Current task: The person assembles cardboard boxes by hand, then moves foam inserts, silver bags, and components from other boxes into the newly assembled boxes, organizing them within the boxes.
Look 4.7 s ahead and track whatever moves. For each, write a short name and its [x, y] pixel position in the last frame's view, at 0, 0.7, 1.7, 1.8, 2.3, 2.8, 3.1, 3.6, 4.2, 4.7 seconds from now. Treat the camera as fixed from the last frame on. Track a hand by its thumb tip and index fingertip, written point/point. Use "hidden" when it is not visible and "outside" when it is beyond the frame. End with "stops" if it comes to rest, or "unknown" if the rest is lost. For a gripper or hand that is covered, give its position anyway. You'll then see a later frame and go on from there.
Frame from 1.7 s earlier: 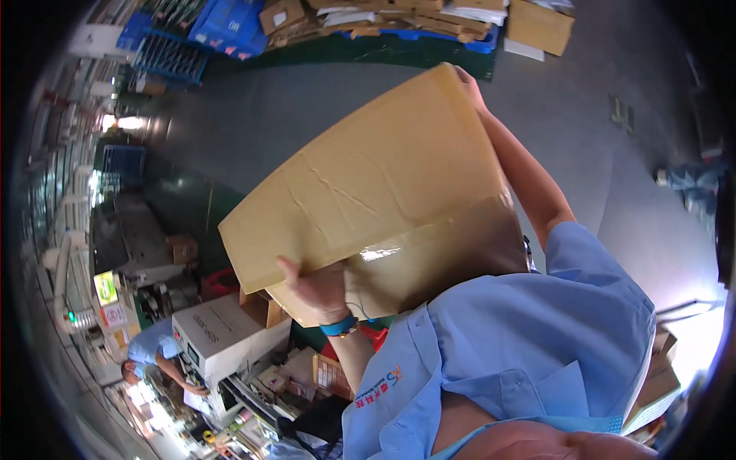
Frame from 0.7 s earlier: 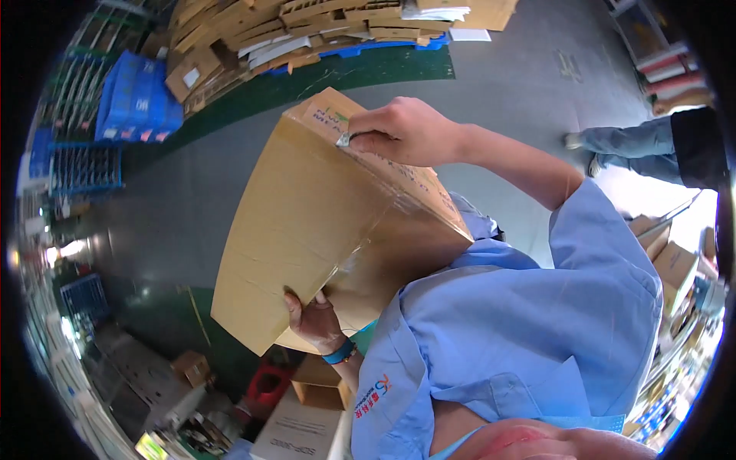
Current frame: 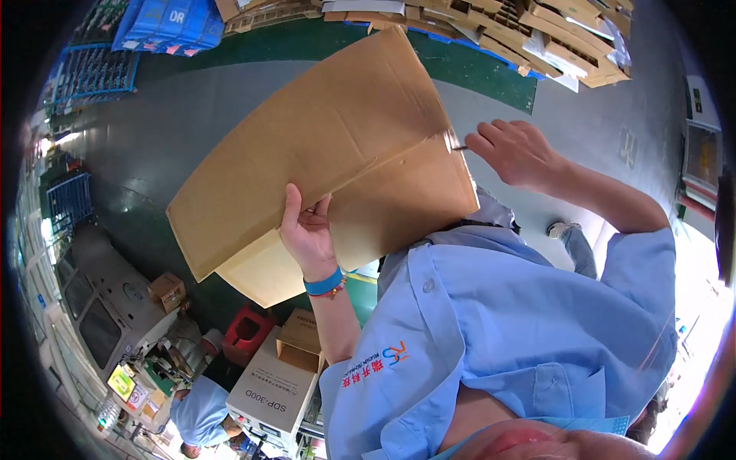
large brown cardboard carton: [328, 172] [277, 159] [245, 133] [250, 132] [233, 153] [193, 179] [147, 123] [147, 29] outside outside
small yellow-handled cutter: [460, 147] hidden hidden hidden hidden [202, 136] [132, 92] outside hidden hidden
left hand: [288, 189]/[287, 177] [239, 167]/[240, 156] [266, 149]/[261, 169] [274, 161]/[268, 183] [252, 190]/[229, 208] [244, 252]/[230, 257] [201, 208]/[192, 206] [134, 88]/[138, 82] [157, 15]/[158, 15] outside
right hand: [486, 155]/[477, 145] [351, 80]/[330, 83] [258, 71]/[254, 73] [256, 73]/[253, 74] [249, 111]/[255, 114] [199, 151]/[192, 140] [126, 110]/[127, 99] outside [238, 9]/[242, 11] [256, 27]/[258, 29]

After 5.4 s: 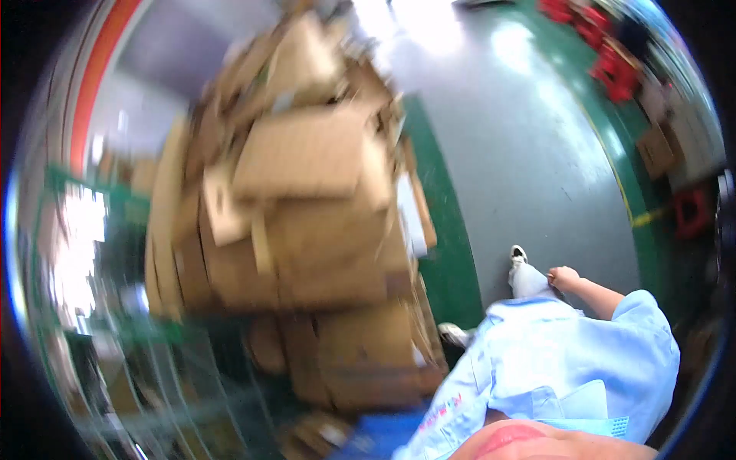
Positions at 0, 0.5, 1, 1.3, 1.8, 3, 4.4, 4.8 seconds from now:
left hand: [423, 348]/[420, 349] [471, 230]/[470, 231] [494, 99]/[494, 101] [498, 49]/[499, 52] [481, 36]/[483, 37] outside outside outside
right hand: [552, 281]/[554, 280] [588, 173]/[586, 179] [612, 154]/[611, 157] [604, 116]/[604, 120] outside outside outside outside

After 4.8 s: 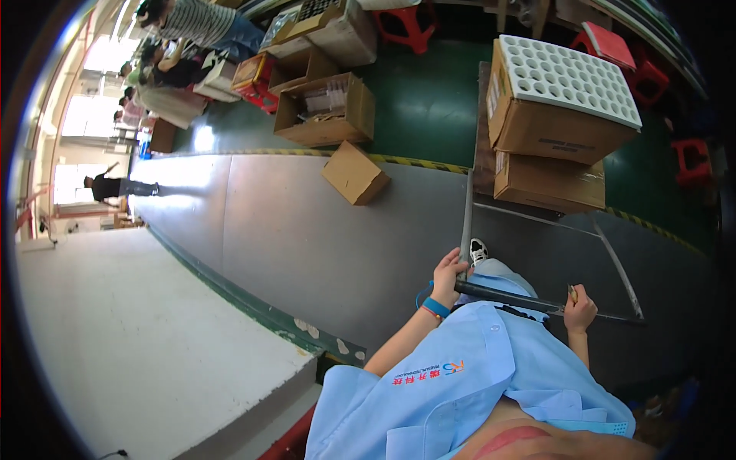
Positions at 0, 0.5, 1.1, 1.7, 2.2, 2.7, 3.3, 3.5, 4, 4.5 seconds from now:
small yellow-handled cutter: [573, 294] [463, 190] [380, 130] [381, 152] hidden hidden [312, 15] hidden hidden hidden
platform trolley loaded with cartons: [543, 190] [518, 169] [513, 116] [513, 116] [513, 116] [513, 116] hidden hidden hidden hidden
flat brown box of capacitors: [353, 172] [353, 172] [353, 172] [359, 175] [337, 164] [301, 82] [293, 20] [297, 12] [311, 2] [313, 3]
left hand: [464, 264]/[460, 249] [453, 232]/[452, 219] [333, 212]/[329, 215] [335, 184]/[348, 183] [314, 167]/[314, 174] [272, 82]/[272, 89] [269, 10]/[270, 12] outside/[281, 0] outside [284, 11]/[281, 15]
right hand: [573, 290]/[574, 292] [570, 257]/[573, 260] [375, 134]/[385, 138] [378, 152]/[380, 160] [365, 140]/[366, 150] [329, 62]/[330, 74] [310, 14]/[314, 22] [309, 13]/[314, 20] outside/[332, 3] outside

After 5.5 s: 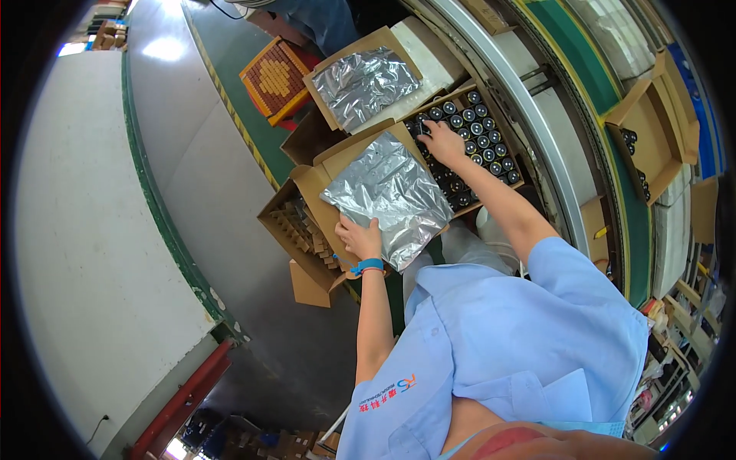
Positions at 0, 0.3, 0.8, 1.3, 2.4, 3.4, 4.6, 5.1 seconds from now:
small yellow-handled cutter: hidden hidden hidden hidden [516, 147] hidden [337, 292] [346, 286]
silver bag with cardboard backing: [388, 198] [387, 193] [326, 231] [262, 362] [325, 82] [354, 88] stops
cardboard divider grid: [466, 149] [466, 149] [451, 155] [459, 154] [479, 166] [468, 205] [294, 232] [294, 232]
left hand: [373, 221]/[340, 215] [370, 219]/[337, 214] [327, 267]/[327, 261] [282, 382]/[284, 373] [354, 93]/[348, 93] [255, 344]/[249, 327] [297, 313]/[293, 312] [299, 286]/[304, 285]
right hand: [425, 138]/[429, 123] [431, 128]/[438, 115] [462, 109]/[460, 96] [461, 114]/[463, 113] [519, 143]/[517, 132] [468, 200]/[459, 188] [333, 294]/[336, 294] [345, 277]/[342, 275]

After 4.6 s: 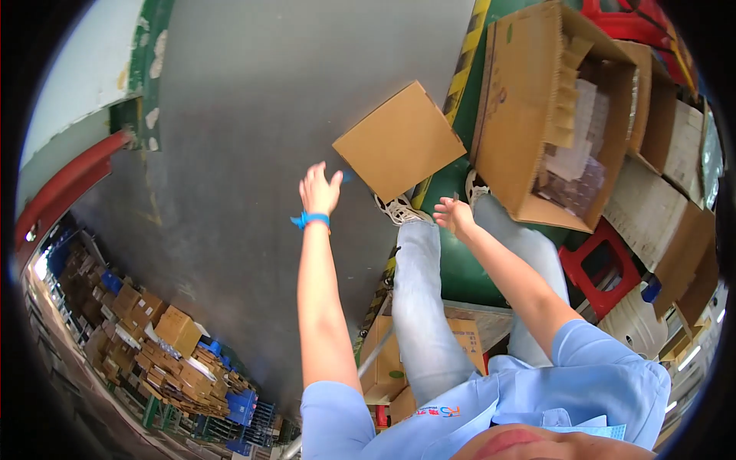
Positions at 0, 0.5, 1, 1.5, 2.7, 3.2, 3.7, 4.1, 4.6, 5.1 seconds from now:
small yellow-handled cutter: [454, 201] [434, 190] hidden hidden hidden [694, 283] hidden hidden hidden hidden
flat brown box of capacitors: [399, 141] [406, 142] [416, 165] [439, 245] [700, 335] [710, 310] [703, 292] [691, 271] stops
silver bag: hidden hidden hidden hidden hidden [711, 300] [711, 300] [703, 307] [692, 315] hidden
flat cardboard sheet: hidden hidden hidden hidden hidden hidden [693, 263] [689, 254] [702, 278] hidden
left hand: [340, 174]/[324, 163] [373, 125]/[361, 127] [379, 170]/[364, 161] [402, 308]/[381, 283] unknown
right hand: [447, 199]/[440, 200] [445, 176]/[440, 170] [451, 181]/[444, 177] [489, 205]/[480, 208] [696, 285]/[692, 281] [704, 277]/[700, 269] [691, 281]/[693, 276] [685, 278]/[684, 276] [709, 297]/[704, 287] unknown

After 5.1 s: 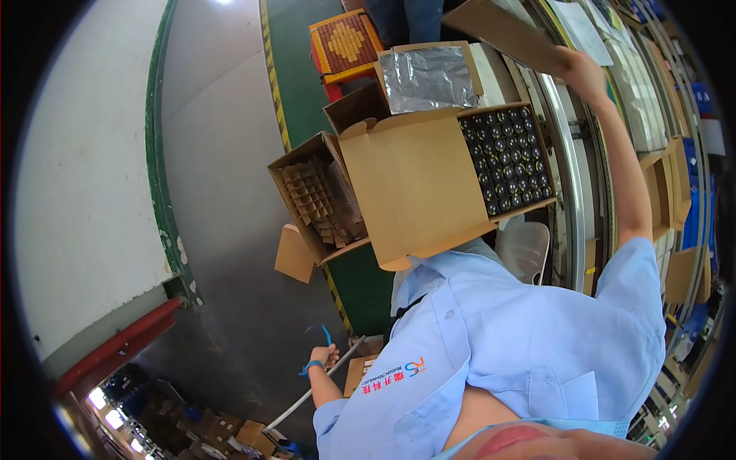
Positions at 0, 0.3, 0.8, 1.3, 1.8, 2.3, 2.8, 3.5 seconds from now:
flat brown cardboard box: [294, 254] [294, 254] [294, 254] [294, 254] [294, 254] [302, 253] [304, 261] [255, 300]
silver bag: [460, 97] [422, 43] [388, 55] hidden hidden hidden hidden hidden
flat cardboard sheet: [508, 34] [440, 77] [422, 82] stops
left hand: [333, 346]/[337, 353] [358, 356]/[361, 362] [379, 364]/[381, 360] [326, 366]/[328, 364] [278, 303]/[274, 300] [292, 253]/[291, 253] [297, 269]/[290, 265] [245, 329]/[248, 321]
right hand: [561, 70]/[555, 55] [475, 55]/[466, 42] [409, 48]/[406, 40] [270, 207]/[267, 203] [314, 254]/[316, 256] [324, 246]/[332, 248] [328, 242]/[332, 249] [269, 263]/[271, 273]

